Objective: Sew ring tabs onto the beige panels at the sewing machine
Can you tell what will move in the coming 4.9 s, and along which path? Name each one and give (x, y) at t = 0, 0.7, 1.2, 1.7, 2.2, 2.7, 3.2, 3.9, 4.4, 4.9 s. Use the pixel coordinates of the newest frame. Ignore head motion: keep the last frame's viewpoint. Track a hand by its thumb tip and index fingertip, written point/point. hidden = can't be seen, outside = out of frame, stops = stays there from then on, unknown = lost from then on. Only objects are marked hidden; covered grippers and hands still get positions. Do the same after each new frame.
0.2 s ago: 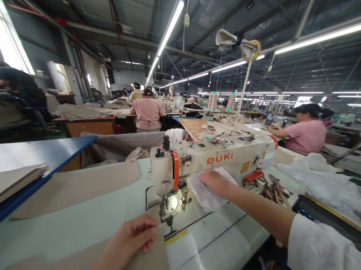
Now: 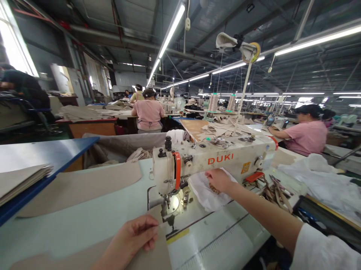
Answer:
small beige tab strip: (158, 226) (163, 235) (157, 228) (158, 225) (156, 222) (153, 226) (154, 233) (157, 228) stops
small gold ring: hidden (183, 215) (162, 227) (161, 223) (161, 221) (159, 224) (154, 235) (161, 226) stops
left hand: (161, 228)/(157, 233) (164, 237)/(162, 245) (155, 230)/(154, 240) (156, 228)/(154, 238) (156, 225)/(155, 232) (156, 214)/(155, 224) (162, 232)/(155, 233) (155, 235)/(150, 235) (157, 228)/(154, 227) (152, 231)/(154, 229)

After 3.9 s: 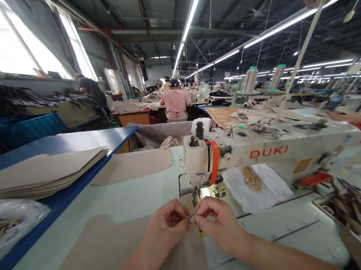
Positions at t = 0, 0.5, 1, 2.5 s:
small beige tab strip: (190, 217) (192, 216) (190, 216) (194, 209)
left hand: (189, 223)/(184, 222) (191, 216)/(187, 214) (186, 218)/(187, 217) (189, 221)/(195, 217)

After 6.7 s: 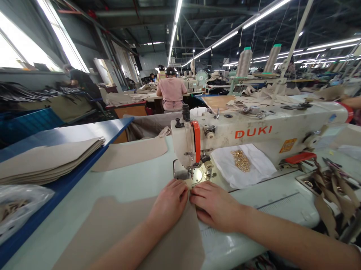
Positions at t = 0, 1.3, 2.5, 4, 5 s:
beige fabric panel: (135, 234) (140, 218) (140, 219) (133, 222) (146, 198)
small beige tab strip: (190, 190) (189, 189) (190, 190) (189, 188) (191, 174)
left hand: (187, 190)/(188, 197) (186, 189)/(189, 194) (188, 190)/(190, 195) (188, 195)/(194, 193) (188, 178)/(194, 178)
right hand: (194, 213)/(191, 206) (193, 212)/(191, 207) (193, 212)/(193, 208) (192, 204)/(193, 202) (195, 187)/(192, 186)

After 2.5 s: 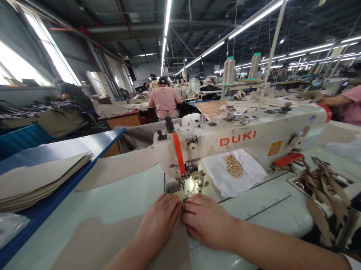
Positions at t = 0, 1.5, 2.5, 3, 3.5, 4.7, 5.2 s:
beige fabric panel: (124, 245) (117, 249) (133, 218) (135, 214) (131, 228) (133, 223) (133, 227)
small beige tab strip: (182, 204) (180, 202) (182, 186) (182, 186) (183, 189) stops
left hand: (179, 205)/(181, 209) (178, 210)/(185, 207) (179, 191)/(185, 190) (180, 191)/(185, 190) (180, 194)/(187, 191) (180, 192)/(186, 193) (181, 193)/(186, 194)
right hand: (184, 229)/(184, 225) (184, 220)/(185, 217) (187, 200)/(184, 199) (185, 200)/(185, 198) (186, 204)/(186, 203) (187, 202)/(185, 200) (187, 201)/(185, 200)

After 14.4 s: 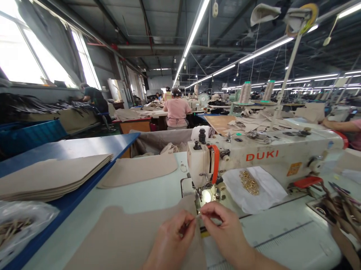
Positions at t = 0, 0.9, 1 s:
small gold ring: (200, 214) (197, 223) (197, 220)
left hand: (194, 222)/(195, 232) (197, 219)/(194, 219) (194, 213)/(193, 214)
right hand: (204, 217)/(200, 216) (196, 222)/(198, 220) (196, 218)/(198, 218)

